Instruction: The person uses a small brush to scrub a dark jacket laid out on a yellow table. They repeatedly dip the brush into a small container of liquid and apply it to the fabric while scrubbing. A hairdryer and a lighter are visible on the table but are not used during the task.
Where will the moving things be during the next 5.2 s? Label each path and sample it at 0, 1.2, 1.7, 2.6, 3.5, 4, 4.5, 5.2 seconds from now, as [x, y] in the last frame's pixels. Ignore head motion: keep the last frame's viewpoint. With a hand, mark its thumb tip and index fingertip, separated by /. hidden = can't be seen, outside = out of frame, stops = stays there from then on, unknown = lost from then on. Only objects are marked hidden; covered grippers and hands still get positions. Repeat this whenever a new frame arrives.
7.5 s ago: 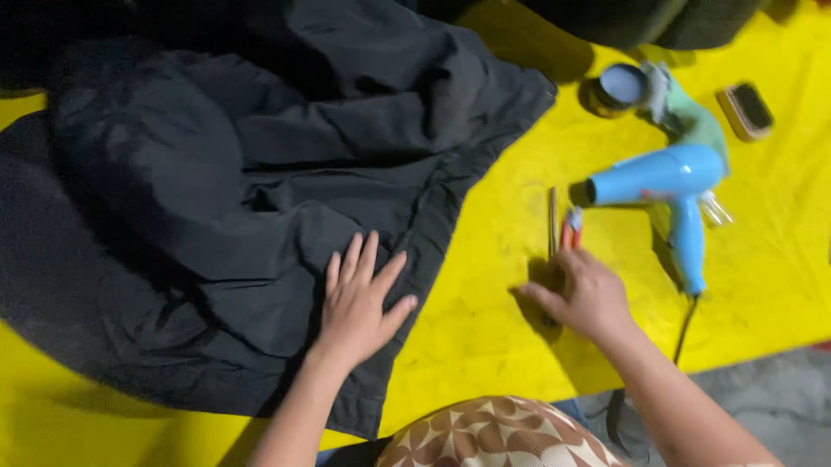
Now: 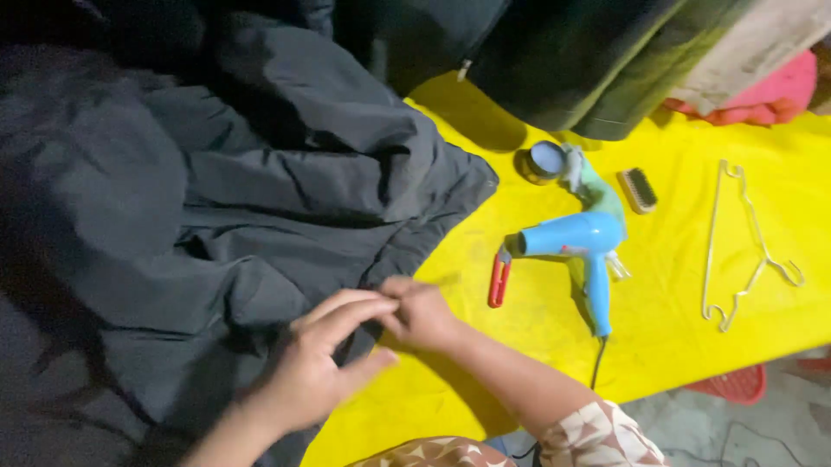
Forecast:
thin stick brush with gray cloth tip: [418, 289] [452, 196] [432, 254] [415, 294] [430, 249] [434, 237] [450, 222] [405, 343]
left hand: [393, 355]/[395, 309] [351, 306]/[358, 285] [352, 308]/[357, 287] [348, 305]/[352, 287] [343, 340]/[336, 290] [345, 351]/[334, 287] [288, 380]/[279, 340] [311, 411]/[296, 387]
right hand: [377, 301]/[375, 294] [412, 217]/[421, 209] [387, 264]/[396, 256] [358, 286]/[371, 281] [380, 261]/[390, 253] [380, 250]/[392, 245] [391, 231]/[402, 225] [321, 350]/[331, 321]

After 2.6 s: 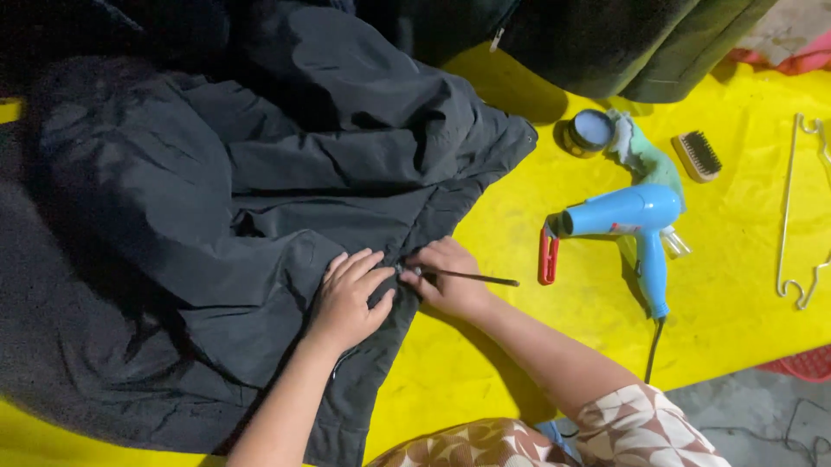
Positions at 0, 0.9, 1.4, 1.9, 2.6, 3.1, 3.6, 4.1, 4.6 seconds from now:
thin stick brush with gray cloth tip: [457, 275] [470, 229] [473, 216] [490, 200] [450, 324] [447, 312] [417, 329] [415, 297] [425, 304]
left hand: [391, 289]/[394, 270] [389, 322]/[379, 274] [390, 333]/[376, 271] [338, 362]/[328, 323] [361, 390]/[346, 367] [357, 404]/[351, 393] [350, 414]/[342, 406] [333, 398]/[331, 395] [339, 381]/[333, 341]
right hand: [400, 270]/[412, 263] [420, 244]/[429, 234] [419, 232]/[430, 226] [429, 213]/[440, 206] [368, 332]/[376, 305] [380, 327]/[381, 309] [367, 379]/[367, 361] [359, 362]/[358, 344] [357, 340]/[361, 324]

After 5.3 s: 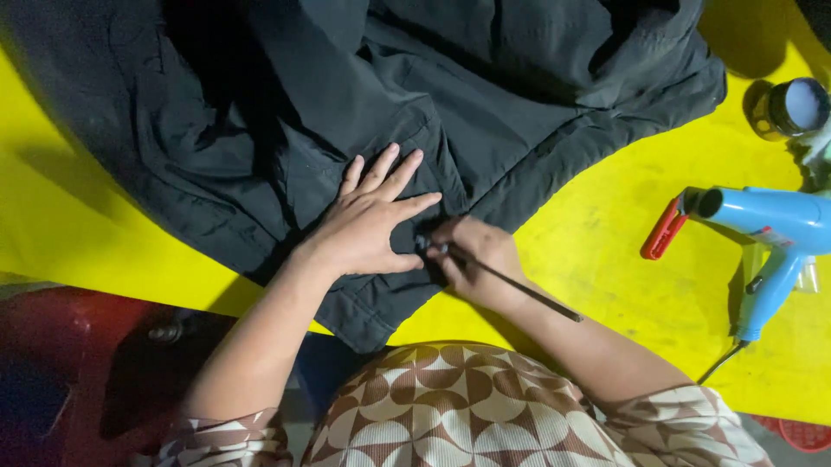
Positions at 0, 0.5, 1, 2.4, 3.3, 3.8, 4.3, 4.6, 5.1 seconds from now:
thin stick brush with gray cloth tip: [500, 276] [503, 236] [510, 218] outside outside outside [568, 136] [511, 221] [504, 168]
left hand: [416, 260]/[433, 199] [423, 246]/[419, 173] [433, 221]/[404, 125] [447, 215]/[410, 129] [446, 214]/[412, 129] [448, 213]/[414, 132] [448, 195]/[412, 131] [437, 211]/[413, 122] [439, 211]/[408, 122]
right hand: [429, 251]/[432, 243] [436, 235]/[439, 225] [435, 203]/[439, 196] outside [819, 101]/[818, 87] [804, 76]/[808, 79] [493, 140]/[493, 125] [451, 189]/[443, 177] [431, 169]/[437, 160]

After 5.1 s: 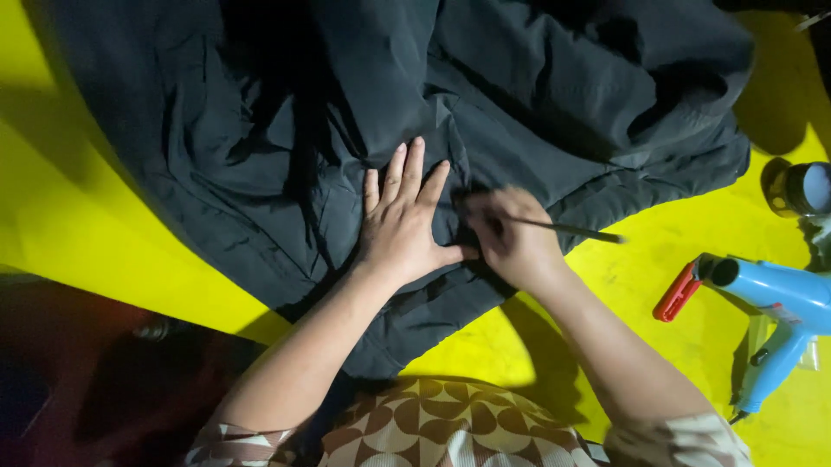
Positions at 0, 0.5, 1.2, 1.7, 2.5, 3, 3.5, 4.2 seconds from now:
thin stick brush with gray cloth tip: [539, 224] [515, 168] [510, 204] [503, 171] [524, 240] [503, 206] [486, 187] [527, 186]
right hand: [465, 214]/[471, 206] [450, 187]/[459, 183] [454, 215]/[463, 204] [445, 182]/[455, 177] [456, 229]/[467, 220] [446, 206]/[456, 196] [440, 191]/[449, 181] [445, 202]/[454, 191]

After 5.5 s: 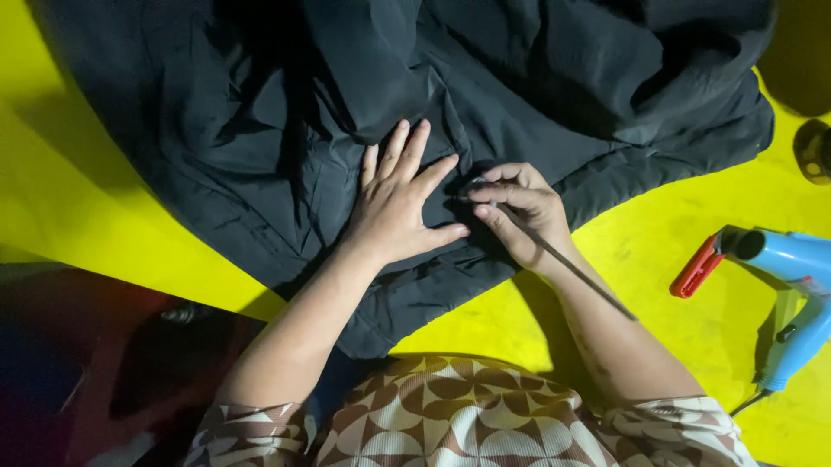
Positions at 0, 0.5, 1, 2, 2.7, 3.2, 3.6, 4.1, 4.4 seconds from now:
thin stick brush with gray cloth tip: [551, 252] [554, 269] [508, 209] [561, 213] [557, 197] [554, 201] [559, 232] [571, 238] [549, 259]
left hand: [465, 231]/[453, 158] [457, 234]/[454, 152] [363, 268]/[352, 223] [28, 315]/outside [33, 323]/outside outside outside outside outside
right hand: [473, 208]/[472, 186] [461, 228]/[464, 217] [461, 211]/[474, 199] [475, 218]/[488, 210] [460, 202]/[472, 193] [450, 196]/[463, 191] [456, 228]/[468, 218] [460, 232]/[472, 219] [450, 236]/[462, 227]

